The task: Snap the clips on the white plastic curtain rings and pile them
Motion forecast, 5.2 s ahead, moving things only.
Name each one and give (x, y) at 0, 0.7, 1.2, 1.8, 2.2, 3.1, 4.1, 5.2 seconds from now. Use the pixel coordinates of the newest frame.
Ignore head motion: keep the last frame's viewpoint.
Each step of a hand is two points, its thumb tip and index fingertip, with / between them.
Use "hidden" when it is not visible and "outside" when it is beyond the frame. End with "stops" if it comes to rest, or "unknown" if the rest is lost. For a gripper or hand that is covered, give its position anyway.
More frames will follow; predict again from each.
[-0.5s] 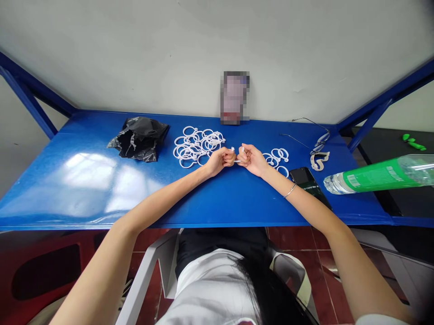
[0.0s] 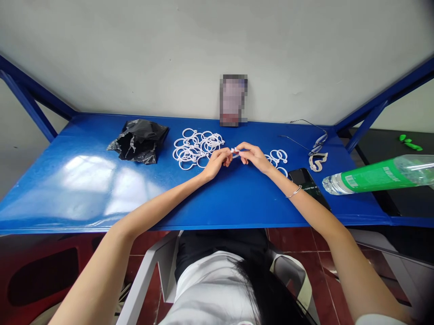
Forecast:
white plastic curtain ring: (234, 153) (217, 140) hidden hidden hidden hidden hidden hidden
white plastic curtain ring: (267, 161) (261, 156) (254, 181) (247, 175) (234, 155) (235, 151) (233, 159) (237, 158)
left hand: (232, 150)/(229, 161) (220, 149)/(220, 138) (236, 164)/(237, 165) (247, 181)/(244, 182) (237, 149)/(233, 155) (236, 149)/(234, 145) (238, 154)/(228, 162) (238, 151)/(227, 160)
right hand: (238, 153)/(235, 154) (260, 154)/(260, 154) (244, 158)/(243, 157) (244, 156)/(240, 158) (236, 156)/(234, 158) (238, 153)/(239, 147) (234, 155)/(236, 161) (239, 152)/(244, 160)

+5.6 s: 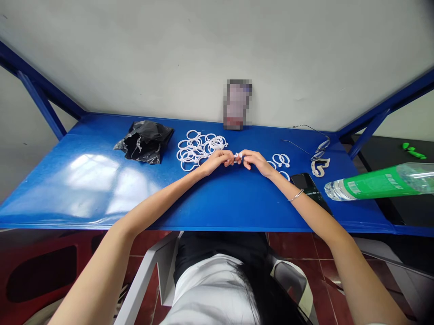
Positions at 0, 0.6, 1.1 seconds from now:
white plastic curtain ring: (237, 157) (220, 140) hidden
white plastic curtain ring: (271, 166) (269, 166) (247, 164)
left hand: (235, 158)/(229, 165) (219, 147)/(221, 147) (234, 161)/(245, 156)
right hand: (243, 159)/(239, 161) (267, 165)/(265, 162) (248, 160)/(249, 159)

